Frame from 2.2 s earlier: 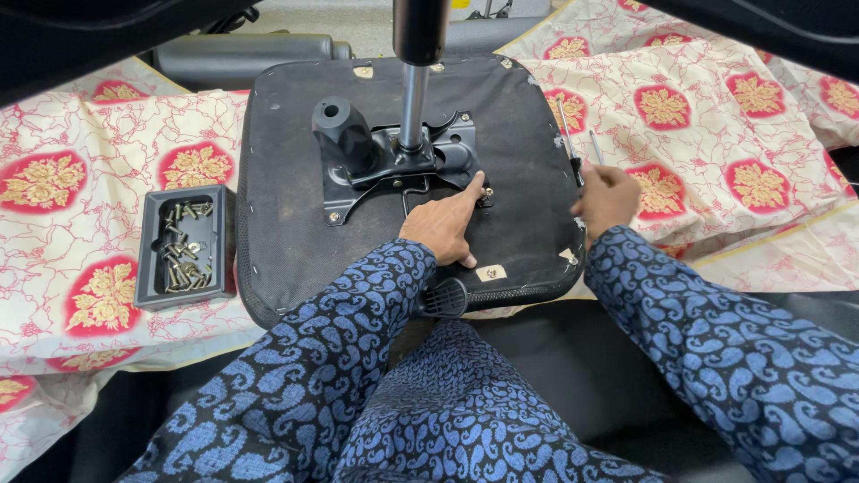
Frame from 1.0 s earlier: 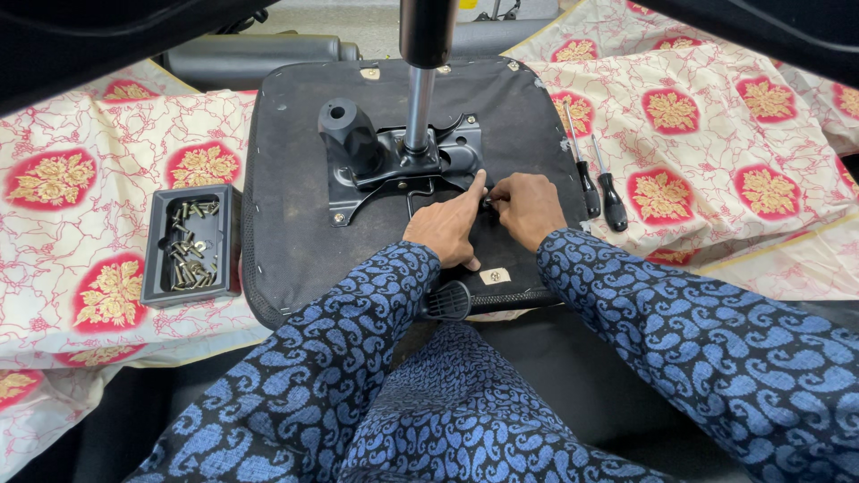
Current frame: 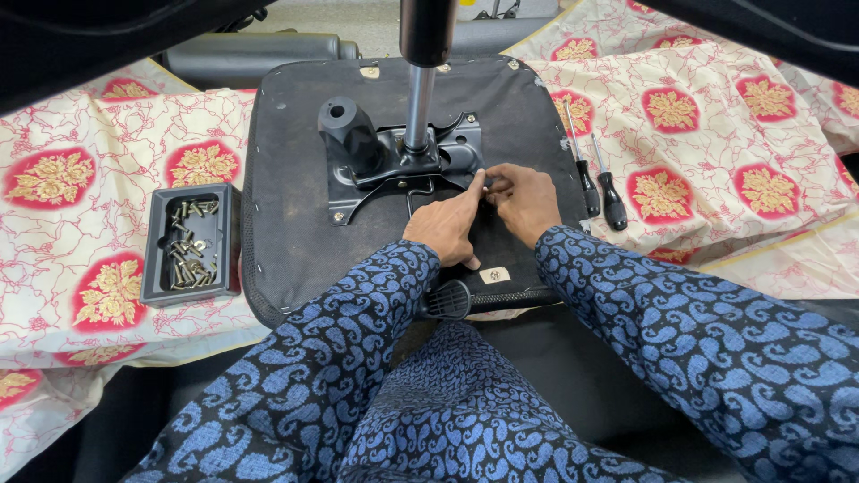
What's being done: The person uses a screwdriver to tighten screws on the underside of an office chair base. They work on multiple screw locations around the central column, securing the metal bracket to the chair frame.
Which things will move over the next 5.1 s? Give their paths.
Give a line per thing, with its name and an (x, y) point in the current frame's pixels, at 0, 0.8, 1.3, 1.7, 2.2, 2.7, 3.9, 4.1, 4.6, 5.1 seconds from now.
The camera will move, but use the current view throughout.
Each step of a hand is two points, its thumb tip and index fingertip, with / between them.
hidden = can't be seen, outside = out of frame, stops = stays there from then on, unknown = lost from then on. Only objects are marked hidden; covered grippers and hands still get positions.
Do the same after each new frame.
left hand: (472, 269)/(474, 169) (473, 270)/(476, 172) (473, 270)/(478, 171) (474, 270)/(478, 171) (474, 270)/(478, 172) (494, 203)/(489, 193) (165, 233)/(170, 233) (144, 234)/(149, 235) (165, 227)/(168, 230) (298, 173)/(281, 167)
right hand: (496, 194)/(488, 174) (496, 191)/(502, 157) (492, 192)/(503, 156) (497, 192)/(497, 154) (509, 199)/(506, 158) (508, 186)/(510, 172) (509, 201)/(499, 214) stops

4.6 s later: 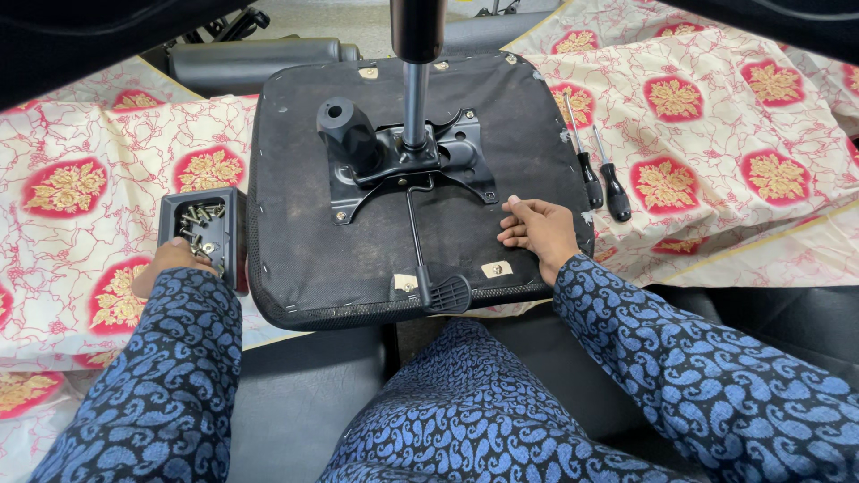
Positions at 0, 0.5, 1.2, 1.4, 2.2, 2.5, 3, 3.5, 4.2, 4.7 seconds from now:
black-handled screwdriver: (611, 178) (611, 178) (615, 181) (616, 177) (651, 131) (495, 155) (369, 169) (362, 172) (334, 158) (346, 148)
left hand: (180, 230)/(183, 232) (304, 174)/(288, 168) (408, 233)/(336, 184) (408, 232)/(336, 184) (398, 233)/(328, 181) (372, 230)/(325, 188) (347, 223)/(341, 209) stops
right hand: (512, 199)/(503, 212) (516, 198)/(508, 210) (617, 212)/(643, 214) (618, 212)/(633, 220) (708, 148)/(700, 151) (540, 117)/(553, 102) (371, 158)/(384, 108) (365, 166)/(374, 119) (327, 120)/(319, 69) (345, 114)/(344, 79)

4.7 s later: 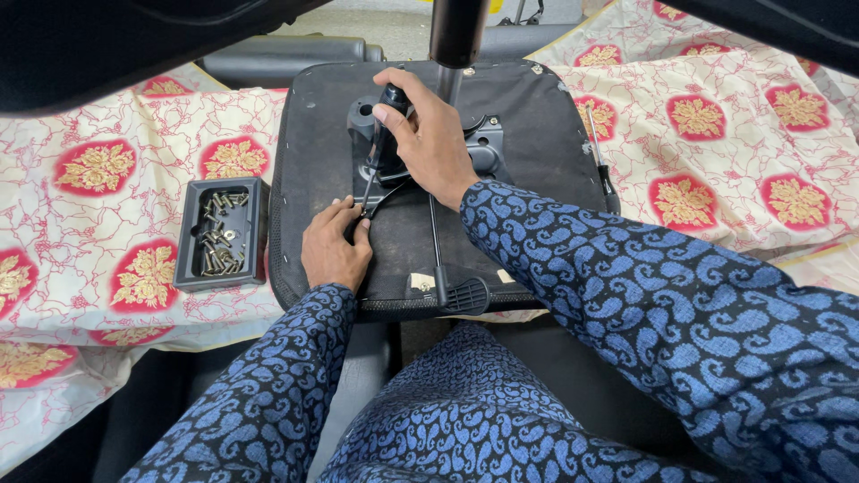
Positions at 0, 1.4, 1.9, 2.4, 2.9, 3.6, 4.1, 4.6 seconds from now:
black-handled screwdriver: (380, 144) (377, 140) (380, 140) (381, 156) (363, 154) (371, 152) (360, 151) (361, 148)
right hand: (377, 111)/(378, 78) (377, 84)/(363, 73) (388, 95)/(373, 74) (397, 110)/(381, 96) (353, 156)/(343, 105) (365, 144)/(359, 91) (349, 130)/(333, 91) (349, 108)/(335, 79)

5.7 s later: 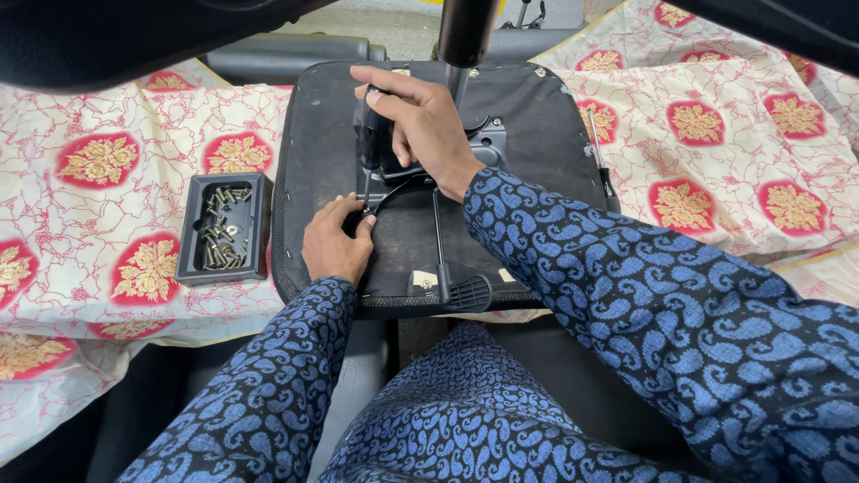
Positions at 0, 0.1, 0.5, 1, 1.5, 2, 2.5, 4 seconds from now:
left hand: (369, 219)/(360, 205) (369, 219)/(361, 205) (368, 219)/(357, 202) (369, 220)/(352, 189) stops
right hand: (373, 91)/(355, 73) (365, 93)/(353, 83) (362, 105)/(344, 82) (374, 91)/(363, 67) (386, 93)/(369, 71) (367, 104)/(354, 85) (365, 104)/(357, 89) (386, 101)/(365, 79)

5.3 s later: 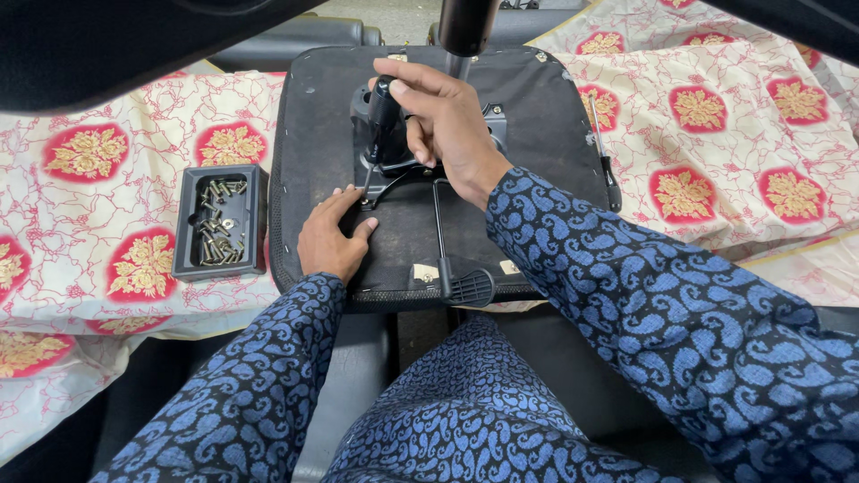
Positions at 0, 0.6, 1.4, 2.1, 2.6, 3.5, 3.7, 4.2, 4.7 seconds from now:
right hand: (397, 88)/(377, 67) (395, 87)/(377, 71) (395, 83)/(376, 81) (383, 88)/(375, 73) (382, 87)/(373, 74) (375, 92)/(361, 70) (381, 84)/(362, 78) (393, 82)/(378, 69) (381, 93)/(373, 70)

